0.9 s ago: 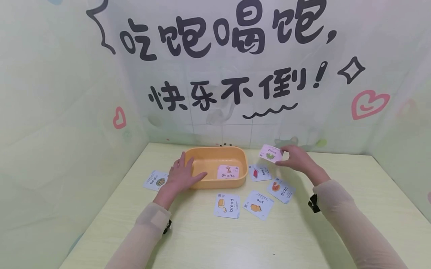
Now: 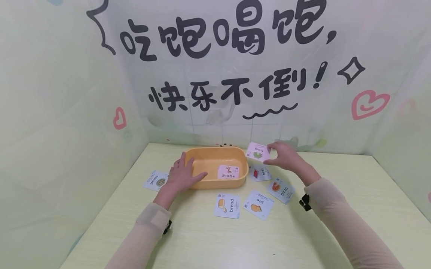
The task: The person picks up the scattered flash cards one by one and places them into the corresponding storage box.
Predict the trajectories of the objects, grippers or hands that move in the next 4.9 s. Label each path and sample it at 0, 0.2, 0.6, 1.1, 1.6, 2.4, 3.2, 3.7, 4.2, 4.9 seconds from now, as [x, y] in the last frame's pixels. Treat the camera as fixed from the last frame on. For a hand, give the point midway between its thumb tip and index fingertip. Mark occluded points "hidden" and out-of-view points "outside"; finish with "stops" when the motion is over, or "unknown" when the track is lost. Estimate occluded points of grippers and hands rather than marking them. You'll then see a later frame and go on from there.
pink frog flash card: [258, 152] [254, 153] [248, 155] [241, 157] [235, 159] [231, 164] [228, 166] [228, 174] stops
right hand: [260, 155] [256, 156] [249, 156] [243, 159] [237, 161] [231, 165] [230, 168] [231, 166] [234, 165] [243, 167]

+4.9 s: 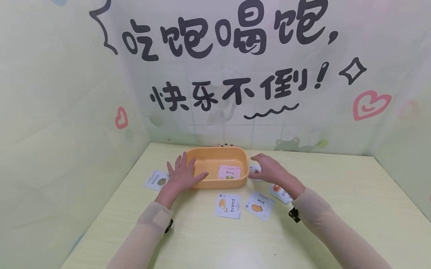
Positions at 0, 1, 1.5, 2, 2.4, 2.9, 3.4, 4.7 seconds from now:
right hand: [244, 167] [259, 173] [263, 175] [265, 180] [265, 183] stops

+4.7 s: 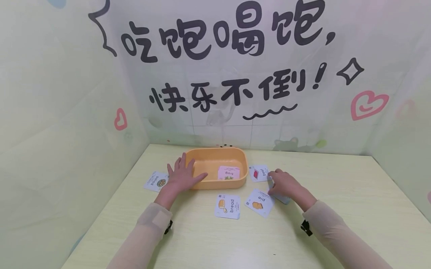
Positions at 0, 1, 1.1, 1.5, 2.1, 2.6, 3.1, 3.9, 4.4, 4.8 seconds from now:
pizza flash card: [280, 194] [281, 192] [280, 192] [282, 191] [282, 186] [277, 180] [269, 170] [255, 160] [248, 160] [245, 162]
right hand: [262, 185] [273, 189] [274, 187] [278, 183] [281, 177] [277, 172] [269, 163] [256, 155] [249, 154] [245, 155]

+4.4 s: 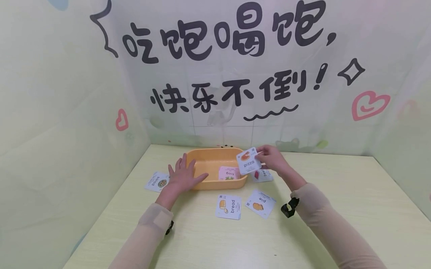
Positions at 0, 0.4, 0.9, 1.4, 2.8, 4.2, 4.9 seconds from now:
pizza flash card: [249, 161] [245, 162] [239, 168] [230, 174] stops
right hand: [249, 154] [246, 156] [241, 158] [243, 160] [250, 169] [259, 183] [260, 188]

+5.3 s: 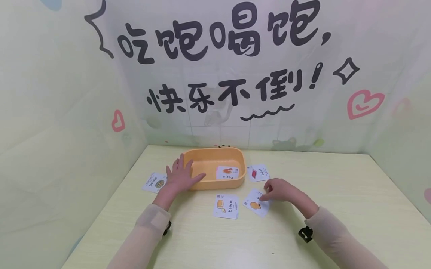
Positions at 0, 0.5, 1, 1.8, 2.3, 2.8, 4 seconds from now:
pie flash card: [258, 203] [257, 202] [258, 201] [259, 201] [260, 197] [259, 192] [253, 176]
right hand: [256, 195] [255, 202] [255, 200] [253, 199] [257, 193] [257, 186] [254, 172]

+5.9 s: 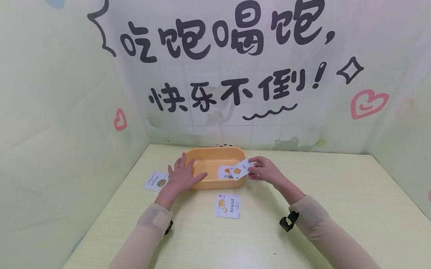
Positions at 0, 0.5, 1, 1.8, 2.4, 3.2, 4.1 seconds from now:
pie flash card: [240, 169] [236, 167] [234, 167] [230, 172] stops
right hand: [242, 165] [237, 164] [235, 164] [239, 167] [240, 174] [233, 191] [230, 203]

